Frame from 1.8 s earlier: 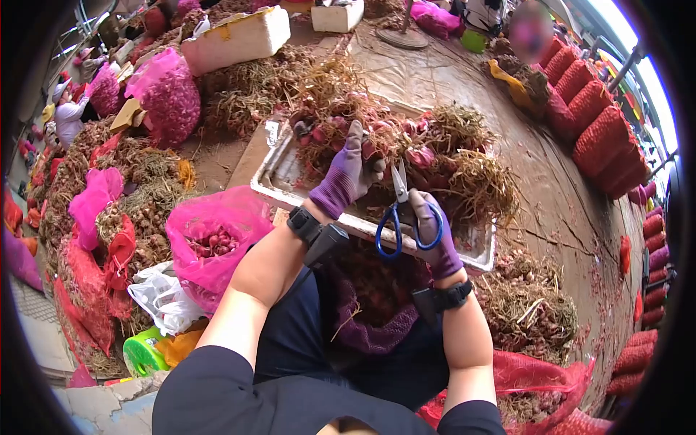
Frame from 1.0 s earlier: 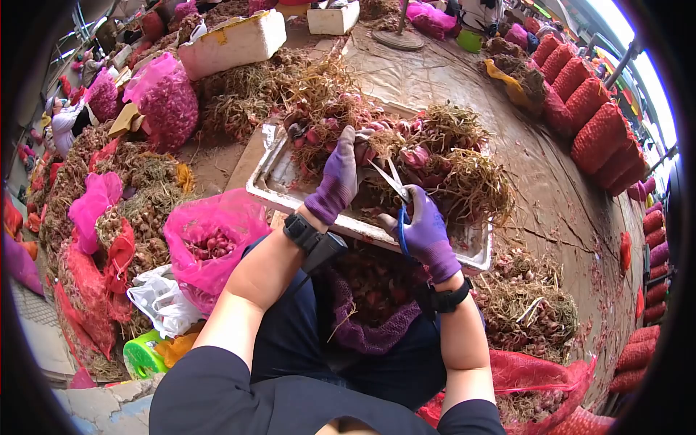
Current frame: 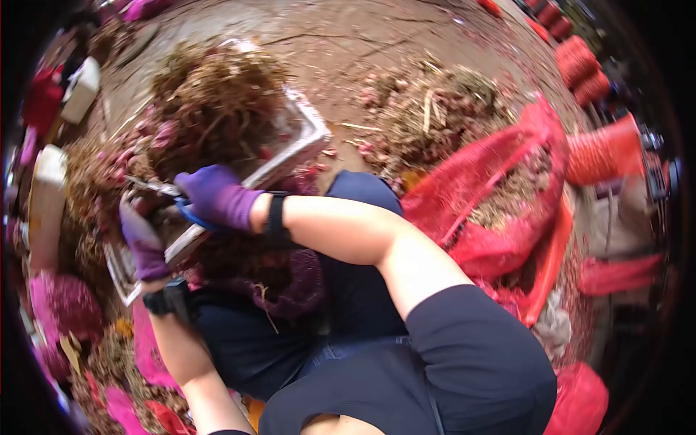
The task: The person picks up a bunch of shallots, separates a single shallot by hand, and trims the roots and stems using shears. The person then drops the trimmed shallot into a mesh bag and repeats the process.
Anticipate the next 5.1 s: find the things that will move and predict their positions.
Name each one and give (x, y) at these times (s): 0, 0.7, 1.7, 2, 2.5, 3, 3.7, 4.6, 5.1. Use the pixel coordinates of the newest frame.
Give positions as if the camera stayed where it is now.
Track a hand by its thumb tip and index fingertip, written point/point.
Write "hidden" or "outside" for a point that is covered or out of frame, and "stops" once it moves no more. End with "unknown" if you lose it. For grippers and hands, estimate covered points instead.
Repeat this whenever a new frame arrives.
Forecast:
blue-handled scissors: (174, 194) (179, 147) (176, 146) (184, 128) (170, 154) (174, 143) (182, 145) (182, 140) (186, 141)
small shallot cluster: (141, 201) hidden (167, 171) (165, 164) (161, 179) (162, 179) (167, 181) (166, 179) (158, 176)
left hand: (131, 192)/(149, 185) (166, 180)/(166, 162) (163, 189)/(160, 180) (157, 187)/(155, 174) (162, 191)/(158, 157) (163, 193)/(147, 163) (172, 191)/(151, 171) (167, 192)/(147, 171) (164, 176)/(141, 166)
right hand: (175, 207)/(184, 192) (171, 175)/(178, 147) (167, 177)/(170, 145) (174, 161)/(175, 132) (166, 183)/(160, 150) (167, 169)/(170, 143) (175, 167)/(176, 144) (172, 167)/(174, 142) (173, 172)/(175, 155)

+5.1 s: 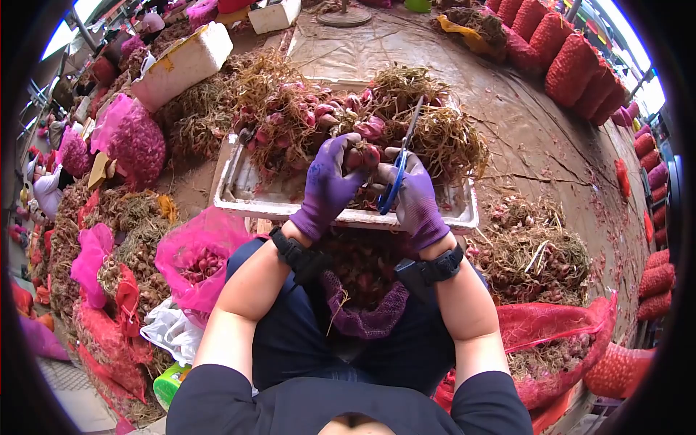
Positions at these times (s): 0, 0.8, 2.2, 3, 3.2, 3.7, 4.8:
blue-handled scissors: (403, 154) (410, 150) (411, 149) (399, 152) (404, 150) (414, 148) (385, 162)
small shallot cluster: (363, 157) (368, 153) (382, 163) (369, 164) (371, 164) (371, 163) (367, 177)
left hand: (370, 162)/(359, 138) (367, 165)/(364, 138) (378, 178)/(378, 146) (364, 175)/(365, 143) (363, 176)/(366, 144) (377, 173)/(377, 153) (370, 195)/(388, 164)
right hand: (380, 166)/(382, 154) (389, 155)/(395, 147) (388, 164)/(398, 143) (375, 167)/(388, 148) (378, 168)/(390, 149) (394, 160)/(406, 142) (372, 177)/(373, 152)

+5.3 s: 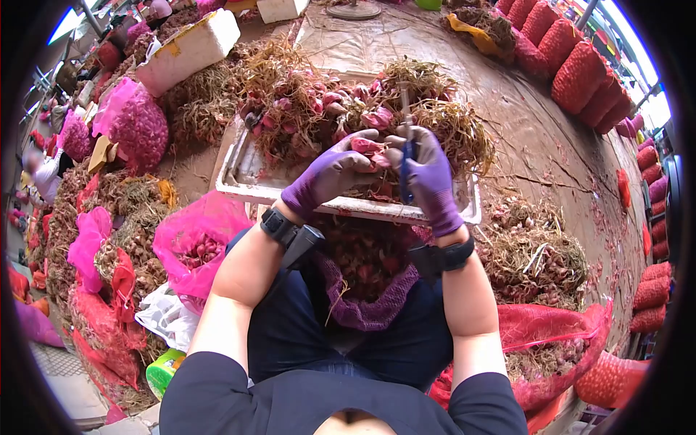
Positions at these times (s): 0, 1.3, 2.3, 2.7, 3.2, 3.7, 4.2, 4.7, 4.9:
blue-handled scissors: (408, 144) (405, 148) (410, 141) (428, 142) (404, 141) (418, 139) (402, 145) (413, 141) (403, 143)
left hand: (366, 166)/(381, 137) (380, 182)/(387, 146) (368, 145)/(381, 139) (349, 132)/(368, 126) (369, 152)/(379, 143) (370, 148)/(379, 142) (349, 135)/(363, 142) (361, 140)/(369, 128) (365, 143)/(377, 138)
right hand: (391, 148)/(401, 131) (391, 158)/(399, 140) (386, 148)/(404, 128) (407, 143)/(420, 128) (388, 149)/(402, 134) (396, 143)/(406, 130) (375, 155)/(395, 134) (387, 151)/(401, 133) (381, 153)/(395, 135)

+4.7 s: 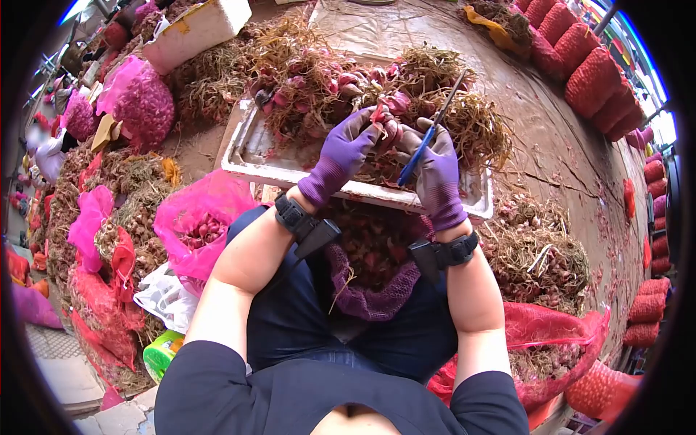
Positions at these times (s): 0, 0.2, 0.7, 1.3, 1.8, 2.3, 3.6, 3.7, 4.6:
blue-handled scissors: (433, 128) (422, 130) (414, 133) (410, 134) (403, 136) (441, 159) (431, 154) (439, 150) (424, 159)
small shallot cluster: (386, 125) (389, 130) (387, 142) (380, 141) (387, 145) (362, 163) (403, 174) (406, 168) (392, 166)
left hand: (379, 123)/(388, 111) (383, 127)/(395, 122) (384, 132)/(393, 133) (372, 115)/(388, 129) (377, 127)/(389, 128) (371, 139)/(385, 140) (402, 167)/(408, 162) (403, 163)/(412, 155) (371, 129)/(383, 129)
right hand: (405, 136)/(420, 119) (399, 139)/(414, 121) (394, 141)/(409, 122) (390, 145)/(405, 123) (384, 146)/(400, 125) (423, 188)/(420, 158) (412, 157)/(425, 138) (417, 155)/(430, 137) (414, 163)/(407, 152)

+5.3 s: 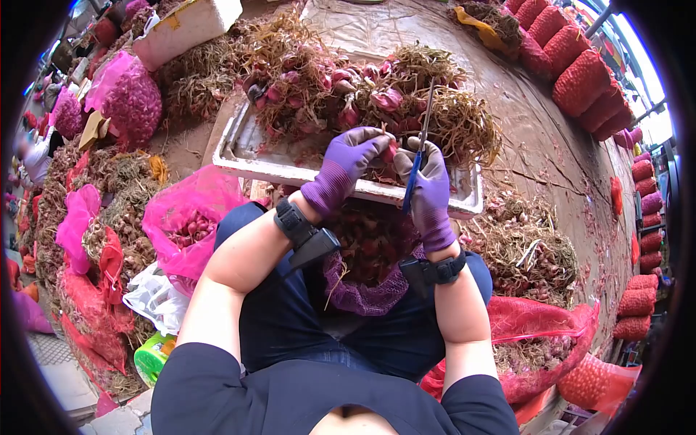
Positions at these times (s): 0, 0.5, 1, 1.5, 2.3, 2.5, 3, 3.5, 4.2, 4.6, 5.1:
blue-handled scissors: (420, 152) (395, 164) (410, 155) (419, 156) (455, 151) (419, 157) (415, 148) (423, 136) (405, 137) (405, 148) (431, 140)
small shallot cluster: (389, 151) (362, 131) (397, 158) (404, 162) (202, 206) (181, 213) hidden hidden hidden hidden hidden
left hand: (384, 139)/(390, 138) (366, 129)/(371, 129) (383, 140)/(394, 140) (397, 184)/(419, 153) (177, 162)/(179, 158) (187, 211)/(185, 209) (186, 223)/(180, 219) (374, 159)/(382, 120) (397, 136)/(402, 140) (395, 148)/(405, 147) (403, 159)/(402, 136)
right hand: (401, 154)/(413, 139) (374, 177)/(397, 160) (391, 160)/(394, 150) (401, 158)/(411, 151) (439, 158)/(452, 145) (417, 162)/(421, 147) (415, 159)/(423, 143) (403, 138)/(407, 130) (394, 153)/(413, 127) (389, 159)/(409, 128) (410, 146)/(425, 132)

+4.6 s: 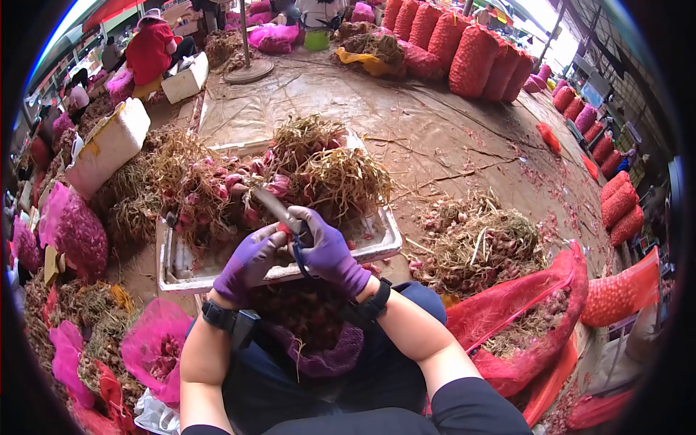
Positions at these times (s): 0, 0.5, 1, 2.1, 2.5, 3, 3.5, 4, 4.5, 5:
blue-handled scissors: (297, 228) (319, 210) (331, 207) (284, 242) (291, 239) (305, 229) (312, 223) stops
single pink shallot: (283, 231) (292, 231) (293, 225) (241, 215) (252, 220) (278, 239) (288, 231) (290, 229) (291, 231) (292, 235)
left hand: (286, 234)/(298, 227) (299, 239)/(295, 217) (292, 233)/(297, 214) (235, 211)/(243, 212) (245, 219)/(253, 220) (273, 230)/(284, 245) (285, 233)/(289, 224) (282, 232)/(280, 226) (280, 236)/(280, 230) (285, 244)/(284, 236)
right hand: (287, 244)/(294, 210) (302, 224)/(312, 206) (310, 219)/(316, 208) (270, 265)/(287, 244) (279, 260)/(299, 243) (287, 239)/(295, 217) (294, 231)/(298, 216) (292, 236)/(296, 211) stops

